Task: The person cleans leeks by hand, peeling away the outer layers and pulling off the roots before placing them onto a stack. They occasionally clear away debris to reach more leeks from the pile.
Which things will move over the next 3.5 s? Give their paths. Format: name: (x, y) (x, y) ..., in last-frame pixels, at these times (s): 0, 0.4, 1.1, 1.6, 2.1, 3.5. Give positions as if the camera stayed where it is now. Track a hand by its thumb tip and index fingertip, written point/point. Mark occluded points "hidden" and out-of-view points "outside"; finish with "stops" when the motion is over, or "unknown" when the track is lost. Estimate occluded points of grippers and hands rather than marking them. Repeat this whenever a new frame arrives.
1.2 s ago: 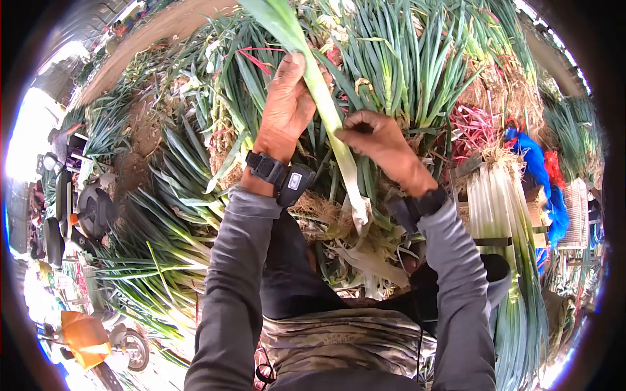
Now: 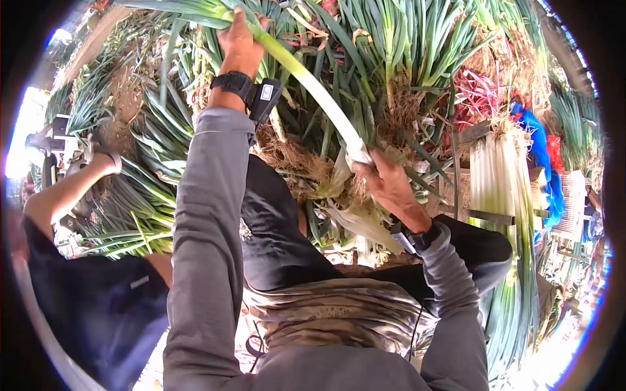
long leek with white stalk and green leaves: (286, 59) (317, 64) (298, 47) (288, 59) (330, 67) (286, 35)
left hand: (239, 10)/(242, 13) (294, 19)/(299, 26) (284, 15)/(292, 17) (255, 26)/(272, 30) (300, 22)/(309, 31) outside
right hand: (353, 168)/(360, 151) (370, 170)/(386, 175) (378, 172)/(402, 133) (370, 167)/(369, 161) (396, 236)/(397, 241) (346, 109)/(353, 104)

